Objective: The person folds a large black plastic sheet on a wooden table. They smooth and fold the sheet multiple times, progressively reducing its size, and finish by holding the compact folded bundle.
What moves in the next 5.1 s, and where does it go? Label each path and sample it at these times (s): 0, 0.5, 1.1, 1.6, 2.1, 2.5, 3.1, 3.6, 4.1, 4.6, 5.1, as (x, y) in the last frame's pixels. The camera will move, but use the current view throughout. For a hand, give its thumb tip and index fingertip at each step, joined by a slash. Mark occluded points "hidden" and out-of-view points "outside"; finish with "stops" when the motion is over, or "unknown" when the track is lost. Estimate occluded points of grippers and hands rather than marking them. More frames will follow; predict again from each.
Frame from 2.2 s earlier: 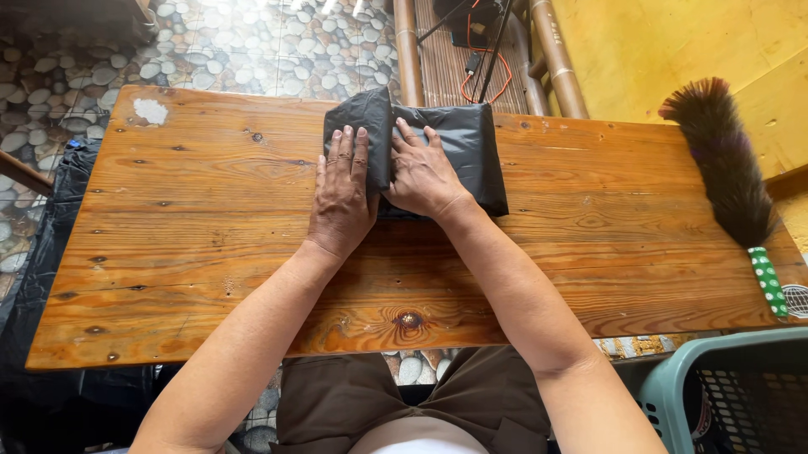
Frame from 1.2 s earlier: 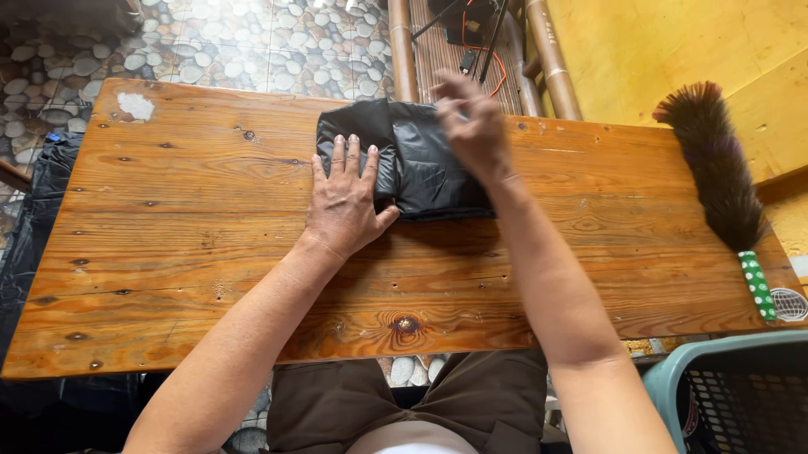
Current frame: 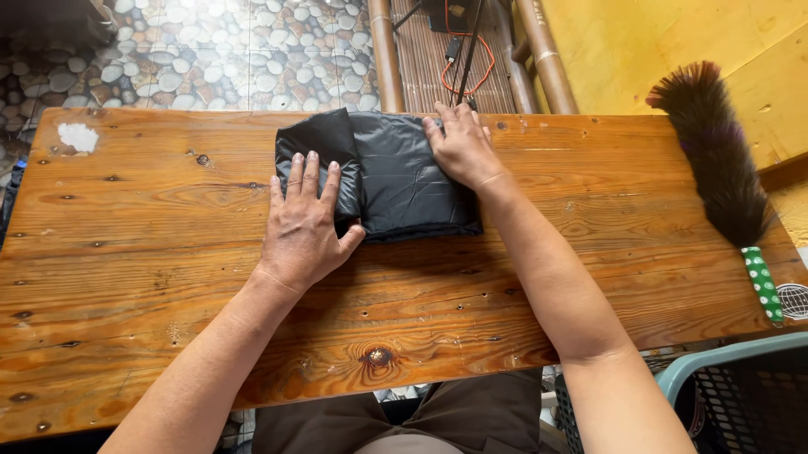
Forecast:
left hand: (358, 227)/(335, 166) (359, 227)/(336, 167) (366, 192)/(341, 167) (357, 175)/(357, 136) (360, 176)/(359, 135) (374, 179)/(387, 136) (385, 177)/(384, 145) stops
right hand: (424, 121)/(434, 107) (416, 124)/(435, 99) (384, 164)/(419, 119) (392, 159)/(411, 117) (377, 181)/(398, 133) (378, 182)/(397, 133) (461, 237)/(484, 174) (471, 224)/(485, 172) (479, 217)/(465, 179) (475, 146)/(476, 169) (456, 146)/(463, 169)

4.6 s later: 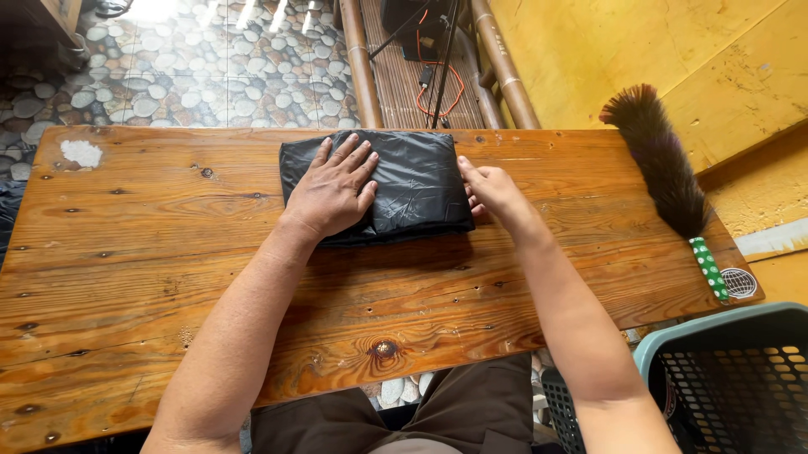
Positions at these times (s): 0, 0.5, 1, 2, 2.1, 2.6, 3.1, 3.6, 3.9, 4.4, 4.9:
left hand: (378, 185)/(377, 157) (377, 186)/(377, 157) (377, 186)/(377, 158) (377, 187)/(377, 158) (377, 187)/(377, 157) (377, 186)/(376, 157) (376, 186)/(367, 140) (367, 177)/(345, 142) (369, 185)/(348, 149) stops
right hand: (458, 158)/(459, 180) (441, 158)/(448, 179) (456, 125)/(449, 156) (412, 137)/(435, 115) (390, 156)/(407, 130) (383, 179)/(396, 148) (423, 173)/(462, 140) (432, 188)/(467, 163) (433, 186)/(471, 159) (451, 165)/(474, 150) (384, 190)/(407, 193)

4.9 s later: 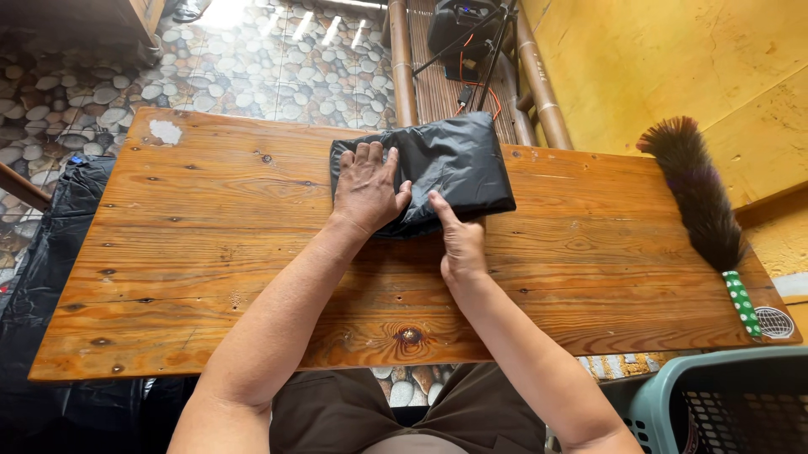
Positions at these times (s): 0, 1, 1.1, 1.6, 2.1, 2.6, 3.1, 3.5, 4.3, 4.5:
black plastic sheet: (423, 175) (377, 165) (374, 165) (373, 169) (382, 164) (423, 148) (427, 142) (436, 156) (446, 178) (447, 183)
left hand: (411, 186)/(391, 150) (374, 163)/(379, 168) (366, 155)/(375, 162) (366, 138)/(343, 143) (378, 128)/(361, 130) (393, 134)/(383, 115) (397, 137)/(385, 147) (407, 171)/(388, 150) (425, 188)/(404, 163) (430, 192)/(406, 162)
right hand: (426, 189)/(445, 196) (390, 215)/(405, 160) (392, 218)/(396, 162) (398, 220)/(379, 172) (406, 224)/(392, 170) (435, 169)/(438, 163) (429, 183)/(445, 167) (440, 189)/(505, 116) (465, 195)/(493, 172) (474, 195)/(496, 176)

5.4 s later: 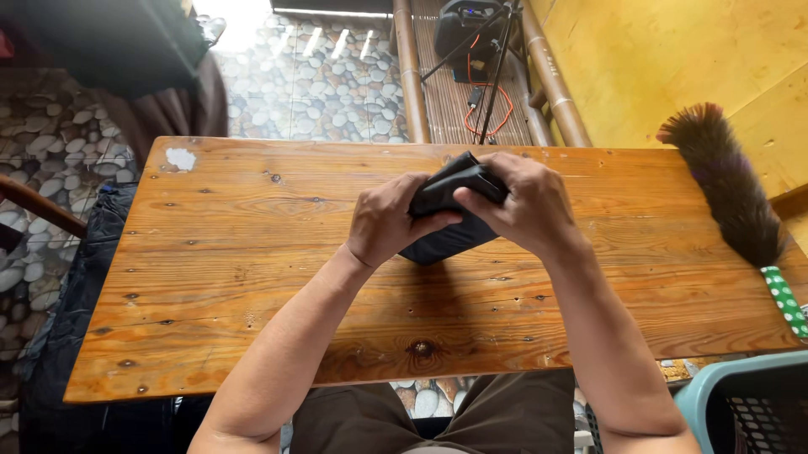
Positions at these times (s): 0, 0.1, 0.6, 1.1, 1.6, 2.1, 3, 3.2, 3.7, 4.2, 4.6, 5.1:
black plastic sheet: (452, 208) (453, 211) (468, 204) (486, 190) (481, 190) (468, 198) (442, 212) (443, 212) (437, 213) (474, 175) (466, 179) (467, 182)
left hand: (457, 217)/(432, 183) (462, 221)/(434, 185) (438, 211)/(419, 166) (451, 198)/(445, 195) (456, 199)/(445, 187) (435, 179)/(409, 176) (401, 157)/(398, 182) (420, 165)/(406, 179) (428, 175)/(398, 191) (443, 193)/(412, 136) (452, 206)/(419, 141) (443, 192)/(430, 167)
right hand: (458, 194)/(468, 170) (462, 191)/(465, 165) (522, 161)/(518, 198) (554, 157)/(525, 185) (552, 170)/(521, 196) (533, 174)/(503, 199) (497, 184)/(484, 211) (496, 185)/(485, 214) (468, 177)/(466, 141) (496, 167)/(508, 148) (506, 169)/(501, 168) (502, 170)/(500, 175)

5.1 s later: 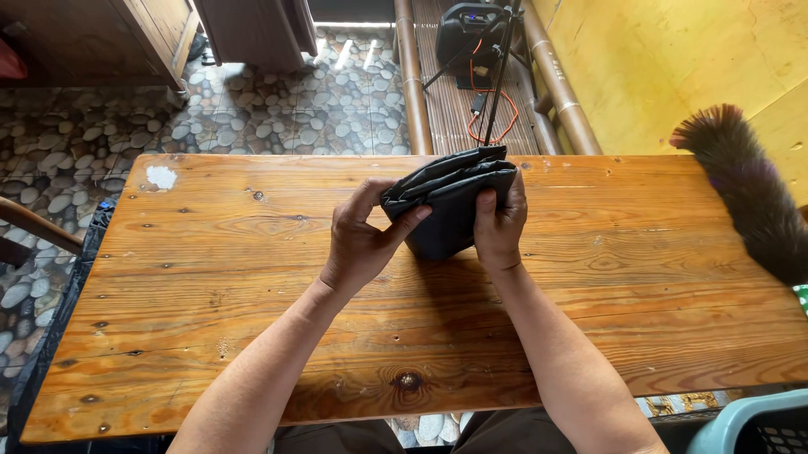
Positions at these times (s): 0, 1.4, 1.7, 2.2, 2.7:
black plastic sheet: (448, 199) (434, 199) (435, 206) (436, 211) (453, 196)
left hand: (422, 211)/(406, 184) (430, 224)/(405, 181) (435, 224)/(413, 185) (430, 217)/(410, 180) (445, 232)/(432, 215)
right hand: (487, 186)/(487, 190) (499, 182)/(479, 173) (502, 181)/(484, 166) (451, 186)/(465, 188) (483, 156)/(481, 173)

